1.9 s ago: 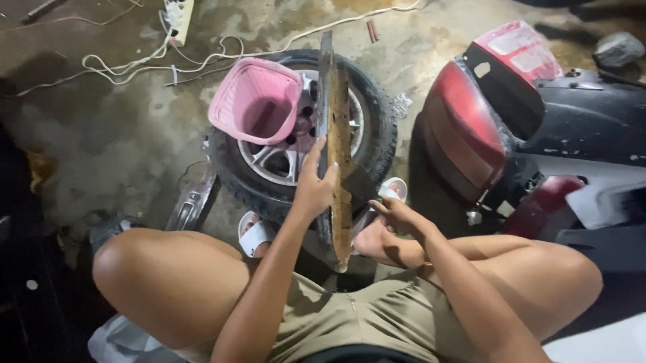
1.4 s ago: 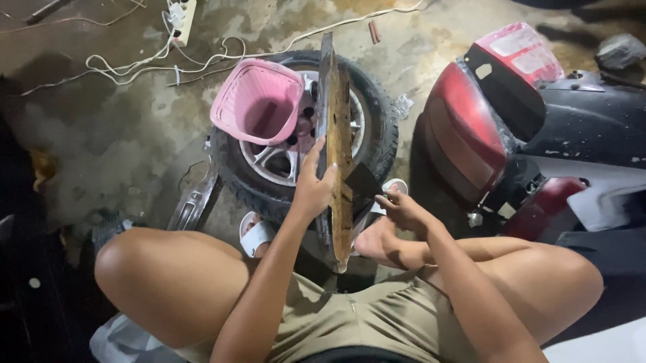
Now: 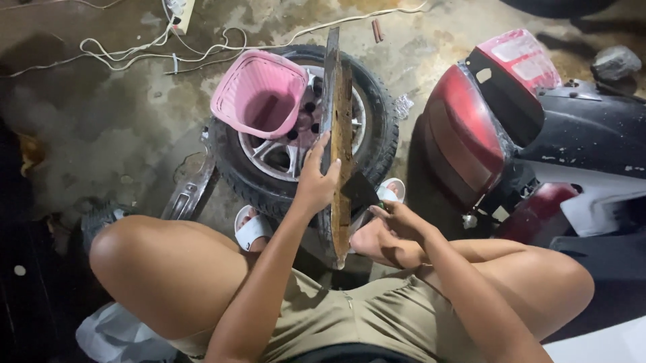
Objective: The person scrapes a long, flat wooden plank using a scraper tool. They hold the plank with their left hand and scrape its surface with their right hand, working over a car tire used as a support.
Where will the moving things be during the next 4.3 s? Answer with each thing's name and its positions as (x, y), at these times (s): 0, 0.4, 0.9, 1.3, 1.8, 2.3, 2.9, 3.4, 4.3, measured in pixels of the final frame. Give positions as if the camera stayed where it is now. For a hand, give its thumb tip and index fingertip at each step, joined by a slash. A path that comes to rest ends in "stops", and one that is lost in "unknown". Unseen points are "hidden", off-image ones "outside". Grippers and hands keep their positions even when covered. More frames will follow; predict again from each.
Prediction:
green-handled scraper: (368, 198) (373, 190) (370, 202) (368, 187) (370, 187) (371, 197) (368, 197) (370, 200) (380, 211)
left hand: (339, 159)/(329, 130) (339, 160)/(329, 131) (339, 161)/(331, 132) (339, 162)/(329, 133) (339, 161)/(329, 132) (339, 161)/(329, 130) (338, 161)/(328, 130) (339, 160)/(329, 130) (350, 159)/(341, 132)
right hand: (370, 211)/(373, 215) (374, 198)/(378, 197) (370, 207)/(375, 214) (371, 199)/(375, 204) (372, 200)/(378, 210) (374, 198)/(381, 210) (371, 205)/(377, 213) (381, 211)/(379, 202) (393, 213)/(391, 208)

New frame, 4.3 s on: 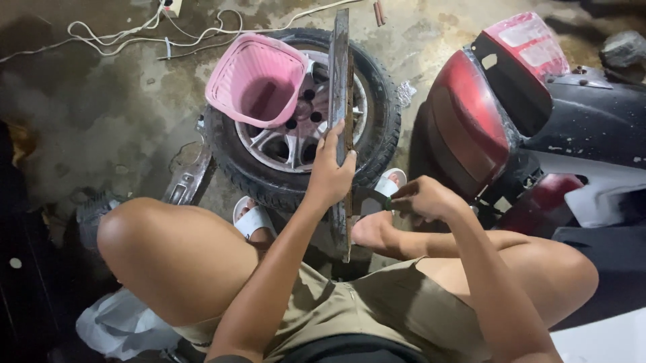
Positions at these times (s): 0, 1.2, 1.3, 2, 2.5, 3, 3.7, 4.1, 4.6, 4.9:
green-handled scraper: (382, 202) (379, 195) (379, 193) (375, 193) (385, 207) (357, 232) (357, 225) (355, 221) (365, 226) (392, 193)
right hand: (395, 204)/(393, 199) (388, 194)/(391, 187) (387, 194)/(390, 187) (393, 192)/(392, 185) (400, 230)/(390, 204) (372, 263)/(369, 237) (371, 259)/(364, 247) (370, 263)/(362, 244) (369, 244)/(370, 224) (395, 212)/(394, 196)

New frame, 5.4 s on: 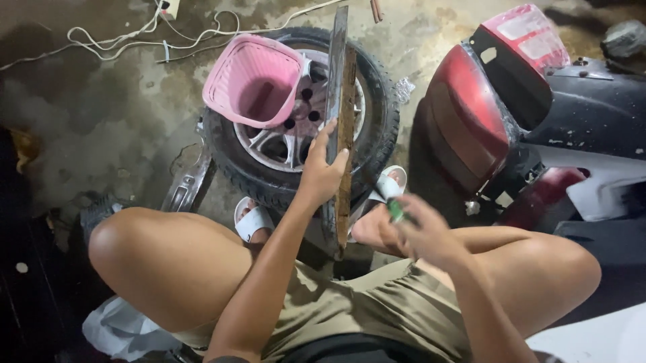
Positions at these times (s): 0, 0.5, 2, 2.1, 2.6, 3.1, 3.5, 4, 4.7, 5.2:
green-handled scraper: (389, 202) (375, 221) (374, 219) (374, 221) (373, 217) (369, 217) (366, 218) (367, 218) (367, 211) (371, 207)
right hand: (394, 224)/(393, 202) (388, 240)/(382, 221) (383, 245)/(387, 222) (383, 244)/(387, 219) (375, 241)/(380, 218) (369, 235)/(377, 213) (366, 253)/(376, 221) (368, 264)/(369, 240) (389, 267)/(373, 253) (375, 225)/(376, 207)

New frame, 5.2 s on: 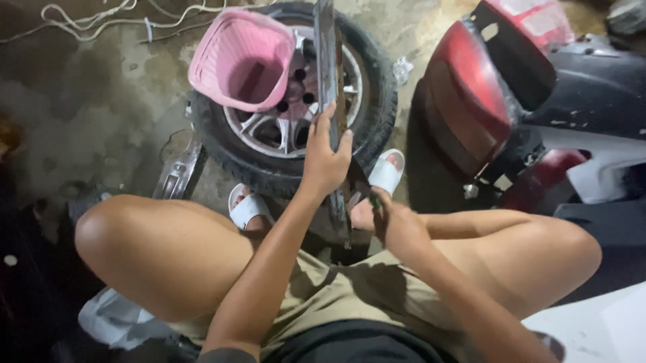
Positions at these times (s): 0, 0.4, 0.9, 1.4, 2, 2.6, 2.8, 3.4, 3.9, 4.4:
green-handled scraper: (367, 192) (379, 169) (373, 176) (372, 176) (369, 175) (375, 195) (378, 198) (372, 170) (375, 171) (364, 174)
right hand: (371, 210)/(372, 191) (386, 184)/(380, 168) (381, 185)/(377, 179) (382, 187)/(381, 183) (378, 186)/(375, 180) (388, 208)/(380, 198) (387, 216)/(384, 202) (387, 177)/(389, 175) (375, 173)/(378, 167) (377, 179)/(370, 170)

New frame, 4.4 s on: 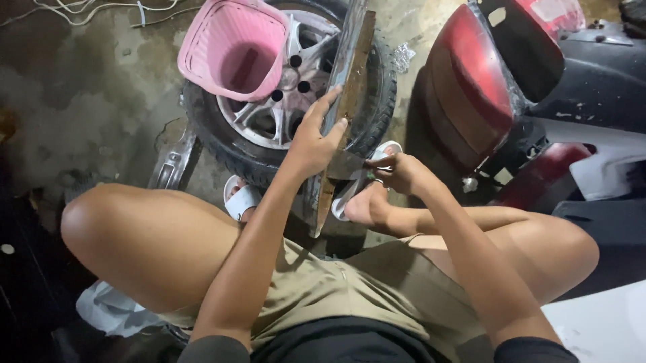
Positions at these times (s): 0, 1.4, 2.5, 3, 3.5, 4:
green-handled scraper: (361, 167) (365, 167) (359, 175) (363, 178) stops
right hand: (374, 172)/(368, 163) (374, 176)/(372, 164) (364, 182)/(364, 173) (371, 186)/(372, 176) (370, 172)/(374, 168) (368, 183)/(366, 177)

